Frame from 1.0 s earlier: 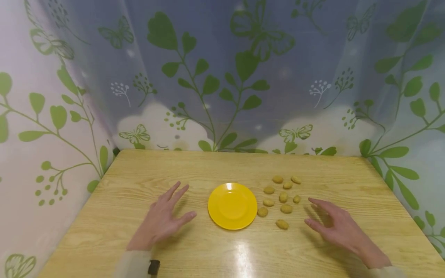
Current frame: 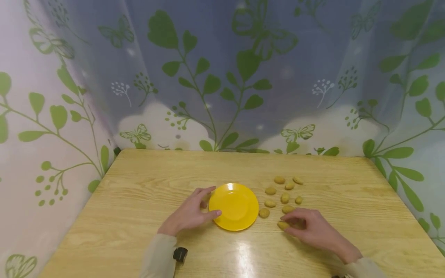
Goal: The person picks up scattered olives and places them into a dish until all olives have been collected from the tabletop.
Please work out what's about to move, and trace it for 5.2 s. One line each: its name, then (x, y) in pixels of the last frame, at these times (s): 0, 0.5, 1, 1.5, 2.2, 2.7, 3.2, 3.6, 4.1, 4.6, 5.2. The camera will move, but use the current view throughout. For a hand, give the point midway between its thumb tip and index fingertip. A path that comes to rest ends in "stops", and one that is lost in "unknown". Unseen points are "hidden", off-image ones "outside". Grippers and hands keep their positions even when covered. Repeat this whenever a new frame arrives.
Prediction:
yellow-green olive: (282, 225) (282, 225) (281, 223) (265, 214) (249, 212) (244, 207) (234, 207) (230, 208) stops
right hand: (280, 221) (279, 222) (277, 219) (264, 215) (246, 210) (240, 204) (232, 204) (229, 205) (228, 206) (229, 206) (238, 199)

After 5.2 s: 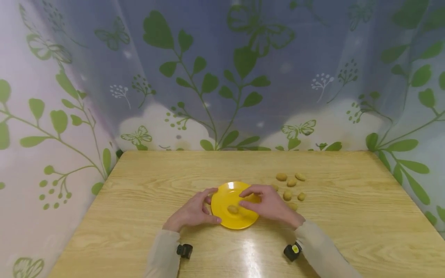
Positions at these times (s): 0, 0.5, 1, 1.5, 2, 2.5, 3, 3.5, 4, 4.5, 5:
yellow-green olive: (293, 206) (293, 206) (293, 206) (293, 206) (293, 206) (293, 206) (293, 206) (291, 207) (291, 207) (287, 207) (282, 208)
right hand: (240, 198) (254, 195) (267, 194) (279, 195) (289, 197) (292, 199) (291, 202) (289, 203) (290, 203) (287, 203) (281, 205)

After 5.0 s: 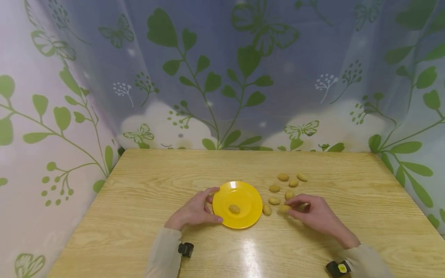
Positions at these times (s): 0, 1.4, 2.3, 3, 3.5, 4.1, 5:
yellow-green olive: (284, 208) (261, 210) (250, 211) (245, 214) stops
yellow-green olive: (267, 209) hidden hidden hidden hidden (266, 208) (276, 210)
right hand: (283, 205) (260, 207) (249, 208) (245, 211) (249, 208) (259, 206) (271, 207)

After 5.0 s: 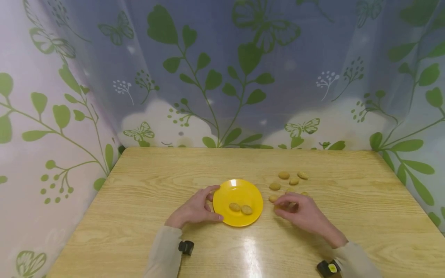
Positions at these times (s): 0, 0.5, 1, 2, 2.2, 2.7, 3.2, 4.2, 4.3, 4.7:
yellow-green olive: (277, 208) (280, 210) (281, 211) (273, 208) (268, 206) (259, 202) (251, 199) (234, 198) (233, 198) (229, 204)
right hand: (272, 206) (277, 208) (277, 208) (269, 206) (265, 204) (256, 200) (249, 197) (232, 196) (231, 196) (228, 201)

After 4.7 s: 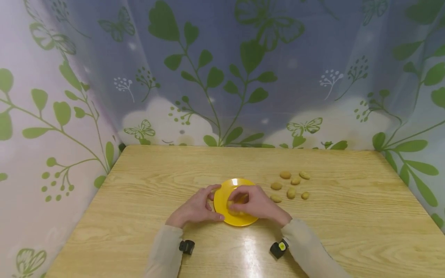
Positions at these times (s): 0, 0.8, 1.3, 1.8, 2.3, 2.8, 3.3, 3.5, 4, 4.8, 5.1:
right hand: (229, 201) (232, 199) (244, 196) (257, 195) (269, 193) (278, 192) (288, 191) (292, 191) (299, 190) stops

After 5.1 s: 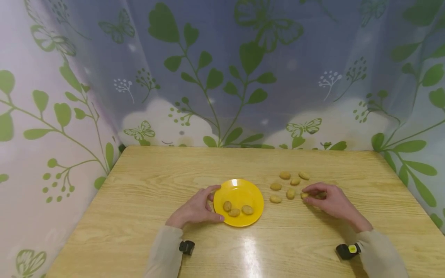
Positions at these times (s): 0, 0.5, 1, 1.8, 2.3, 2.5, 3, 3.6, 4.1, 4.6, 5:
small yellow-green olive: (305, 195) (304, 197) (301, 196) (285, 198) (271, 200) (266, 202) (258, 206) (252, 208) stops
right hand: (299, 192) (300, 193) (297, 193) (283, 196) (269, 199) (264, 200) (256, 204) (250, 206) (251, 206) (260, 202) (268, 198)

